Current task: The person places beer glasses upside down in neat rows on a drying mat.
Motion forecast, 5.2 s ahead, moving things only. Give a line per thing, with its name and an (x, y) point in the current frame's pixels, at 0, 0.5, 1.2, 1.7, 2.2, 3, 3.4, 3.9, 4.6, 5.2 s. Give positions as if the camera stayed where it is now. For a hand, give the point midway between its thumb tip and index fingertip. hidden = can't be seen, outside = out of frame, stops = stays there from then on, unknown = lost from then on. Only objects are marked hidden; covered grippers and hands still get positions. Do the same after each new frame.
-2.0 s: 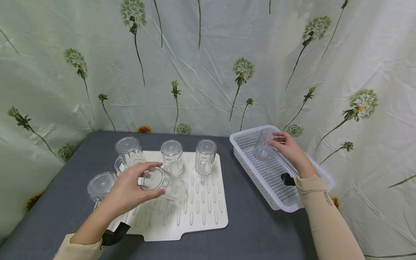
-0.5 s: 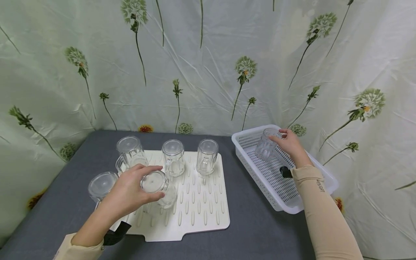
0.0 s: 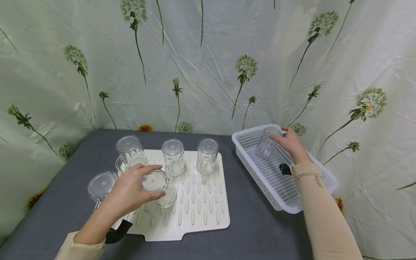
left hand: (161, 181) (161, 179) (160, 176) (161, 175) (162, 175) (162, 175) (162, 176) (160, 172) (160, 168) (163, 165)

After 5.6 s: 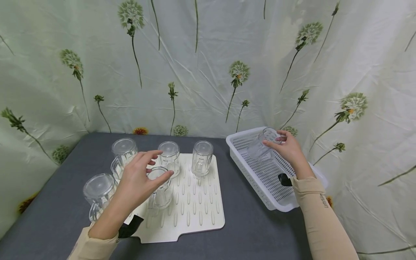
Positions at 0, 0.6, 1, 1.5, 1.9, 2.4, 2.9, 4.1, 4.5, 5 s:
clear beer glass with handle: (263, 144) (262, 143) (261, 144) (262, 146) (262, 148) (262, 152) (258, 157) (243, 166) (238, 169) (229, 173)
left hand: (165, 163) (170, 162) (175, 162) (182, 162) (185, 165) (188, 166) (190, 167) (191, 167) (191, 167) (194, 169)
right hand: (270, 136) (271, 136) (270, 136) (271, 139) (276, 143) (278, 150) (277, 155) (262, 166) (255, 168) (246, 170)

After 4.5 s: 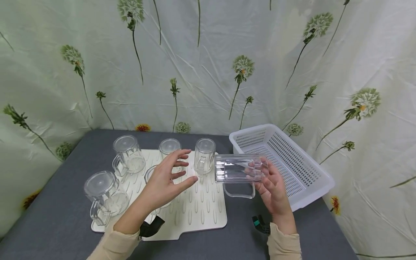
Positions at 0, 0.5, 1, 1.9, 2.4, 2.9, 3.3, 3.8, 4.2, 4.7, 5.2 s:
clear beer glass with handle: (240, 168) (231, 173) (226, 174) (222, 175) (219, 176) (216, 176) (215, 176) (212, 176) (211, 176) stops
left hand: (192, 166) (195, 168) (201, 171) (207, 176) (204, 177) (202, 175) (199, 175) stops
right hand: (258, 168) (249, 170) (246, 172) (240, 174) (235, 175) (231, 179) (228, 180) (225, 180) (224, 179) (226, 177) (228, 176)

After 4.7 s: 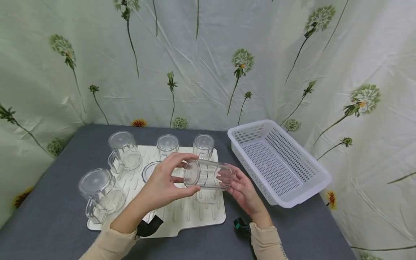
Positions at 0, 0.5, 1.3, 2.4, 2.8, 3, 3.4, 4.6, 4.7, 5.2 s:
clear beer glass with handle: (208, 175) (208, 176) (206, 177) (201, 179) (201, 179) (201, 180) (201, 182) (205, 182) stops
left hand: (196, 174) (197, 175) (198, 175) (199, 176) (200, 176) (200, 176) (202, 177) (209, 177) stops
right hand: (225, 174) (228, 173) (236, 172) (246, 171) (250, 170) stops

